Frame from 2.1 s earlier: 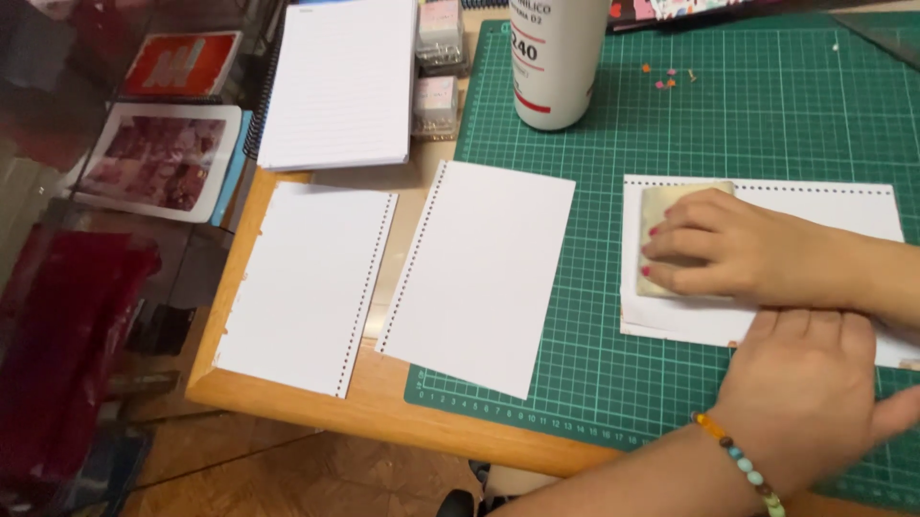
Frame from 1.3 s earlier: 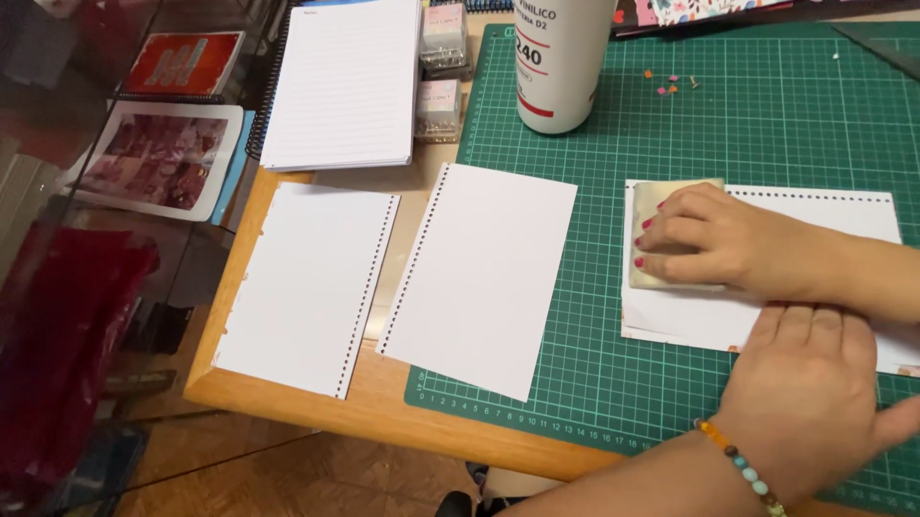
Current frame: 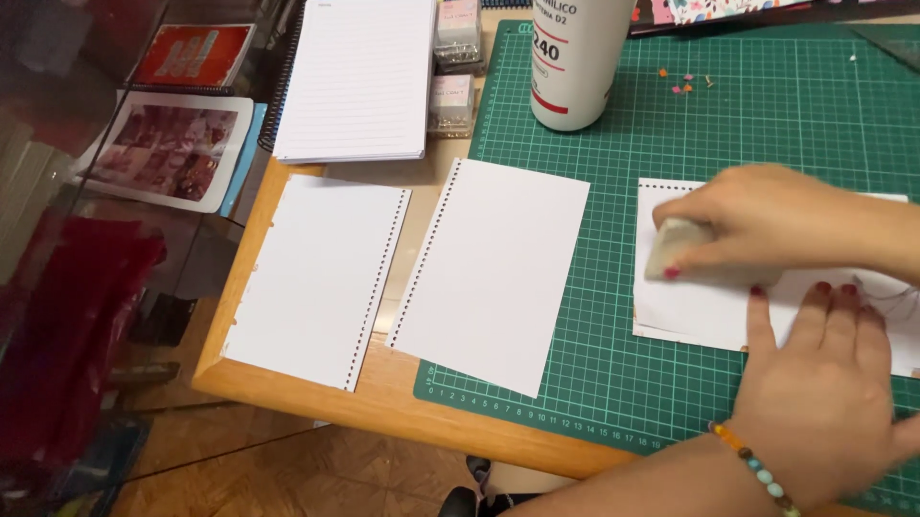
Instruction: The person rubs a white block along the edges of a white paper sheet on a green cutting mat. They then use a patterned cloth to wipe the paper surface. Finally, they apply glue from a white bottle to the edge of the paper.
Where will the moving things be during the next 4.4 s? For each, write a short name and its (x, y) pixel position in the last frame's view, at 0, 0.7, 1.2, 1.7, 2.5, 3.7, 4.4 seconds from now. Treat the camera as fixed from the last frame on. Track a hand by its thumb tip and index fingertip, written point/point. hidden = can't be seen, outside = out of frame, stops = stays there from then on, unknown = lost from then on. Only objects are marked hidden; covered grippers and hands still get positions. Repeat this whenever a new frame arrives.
off-white rectangular block: (704, 250) (698, 232) (699, 206) (687, 261) (676, 295) (755, 280) (774, 279)
left hand: outside/(863, 299) outside/(868, 308) outside/(874, 310) outside/(865, 310) outside/(862, 308) (681, 253)/(710, 213) (680, 255)/(712, 214)
right hand: (666, 271)/(677, 250) (666, 252)/(672, 235) (665, 226)/(688, 217) (655, 282)/(664, 266) (657, 318)/(686, 294) (728, 333)/(691, 322) (732, 344)/(717, 334)

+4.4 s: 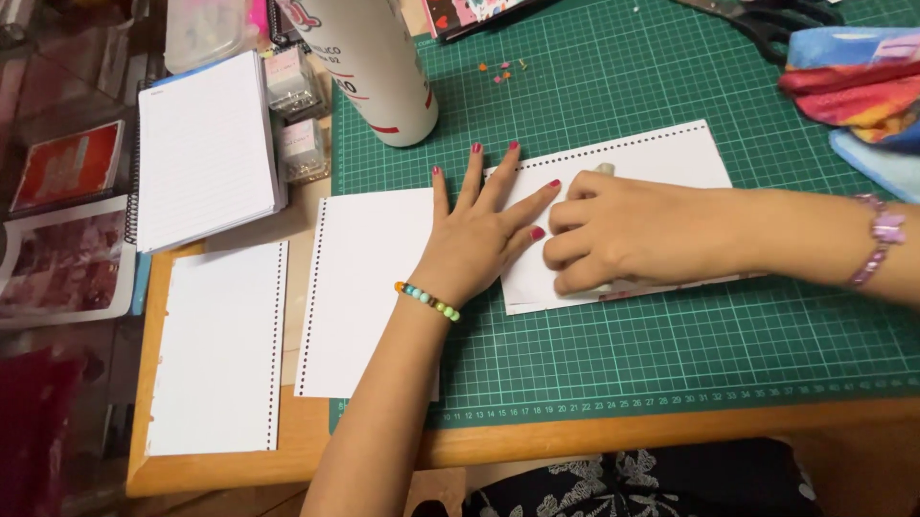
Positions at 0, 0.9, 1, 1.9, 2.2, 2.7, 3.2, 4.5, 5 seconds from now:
off-white rectangular block: (592, 233) (583, 234) (581, 241) (637, 218) (672, 211) (716, 200) (759, 190) (813, 166) (846, 161)
left hand: (540, 229)/(556, 184) (539, 229)/(553, 184) (538, 231)/(554, 184) (542, 236)/(560, 188) (542, 236)/(560, 188) (539, 234)/(560, 188) (542, 233)/(563, 185) (563, 219)/(579, 163) (687, 220)/(693, 158)
right hand: (572, 301)/(569, 294) (565, 294)/(550, 286) (558, 286)/(548, 291) (624, 280)/(618, 281) (663, 276)/(649, 275) (708, 251)/(697, 259) (761, 223)/(736, 249) (799, 175)/(763, 175) (803, 153)/(783, 136)

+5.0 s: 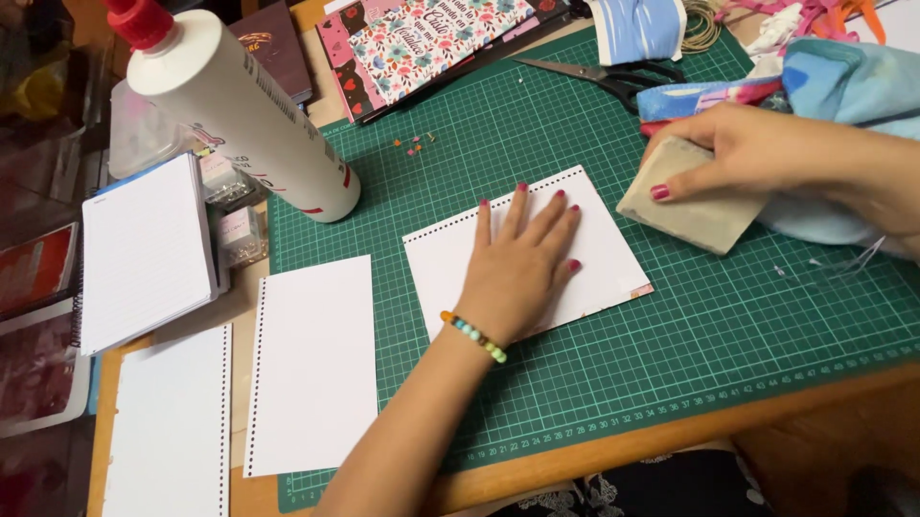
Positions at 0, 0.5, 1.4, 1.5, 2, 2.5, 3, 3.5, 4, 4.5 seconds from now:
off-white rectangular block: (693, 198) (644, 238) (642, 260) (640, 263) (625, 241) (650, 203) (570, 130) (518, 171) (524, 163) (537, 155)
left hand: (580, 261)/(578, 206) (576, 265)/(577, 213) (579, 265)/(578, 213) (578, 264)/(577, 213) (578, 265)/(577, 215) (578, 266)/(579, 215) (507, 271)/(506, 232) (513, 276)/(508, 247) (516, 278)/(509, 248) (520, 278)/(511, 245)
right hand: (657, 195)/(644, 181) (630, 252)/(627, 246) (643, 275)/(651, 263) (643, 278)/(654, 269) (625, 253)/(639, 244) (634, 205)/(622, 197) (547, 130)/(537, 120) (499, 180)/(474, 136) (538, 189)/(496, 131) (545, 178)/(520, 122)

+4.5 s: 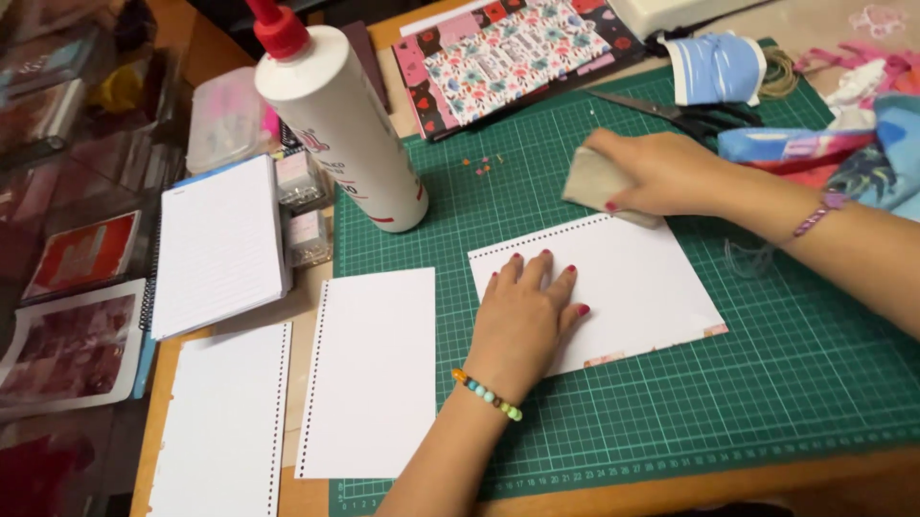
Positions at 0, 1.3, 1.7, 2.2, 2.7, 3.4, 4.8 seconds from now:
off-white rectangular block: (614, 185) (502, 205) (503, 137) (553, 137) (565, 135) stops
colorful patterned cloth: (854, 167) (854, 167) (854, 167) (854, 167) (854, 167) outside outside
left hand: (583, 304)/(572, 270) (616, 320)/(562, 275) (616, 314)/(564, 285) (614, 305)/(568, 292) (585, 282)/(576, 280) (696, 241)/(728, 175) (740, 160)/(756, 164)
right hand: (611, 208)/(589, 152) (499, 217)/(463, 177) (503, 132)/(486, 105) (543, 160)/(533, 135) (664, 211)/(656, 191) (732, 195)/(743, 204) (750, 214)/(757, 152)

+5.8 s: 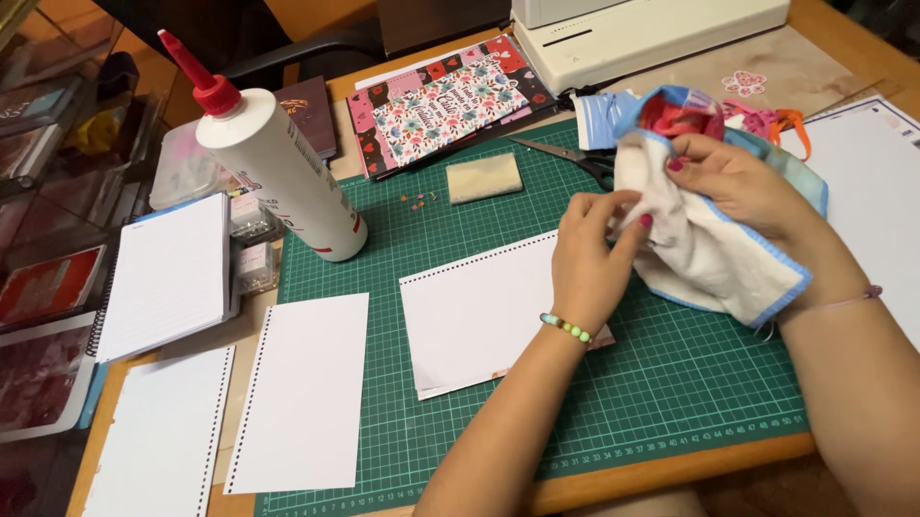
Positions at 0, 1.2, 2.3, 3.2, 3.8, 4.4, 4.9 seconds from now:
colorful patterned cloth: (719, 208) (708, 200) (723, 210) (707, 234) (718, 235) (703, 233) (700, 235)
left hand: (643, 223)/(641, 202) (612, 199)/(612, 218) (546, 310)/(555, 278) (549, 317)/(558, 279) stops
right hand: (668, 166)/(661, 164) (653, 232)/(640, 226) (612, 232)/(604, 213) (619, 336)/(579, 340) (648, 337)/(608, 336) (645, 341)/(601, 334) (645, 342)/(597, 338)

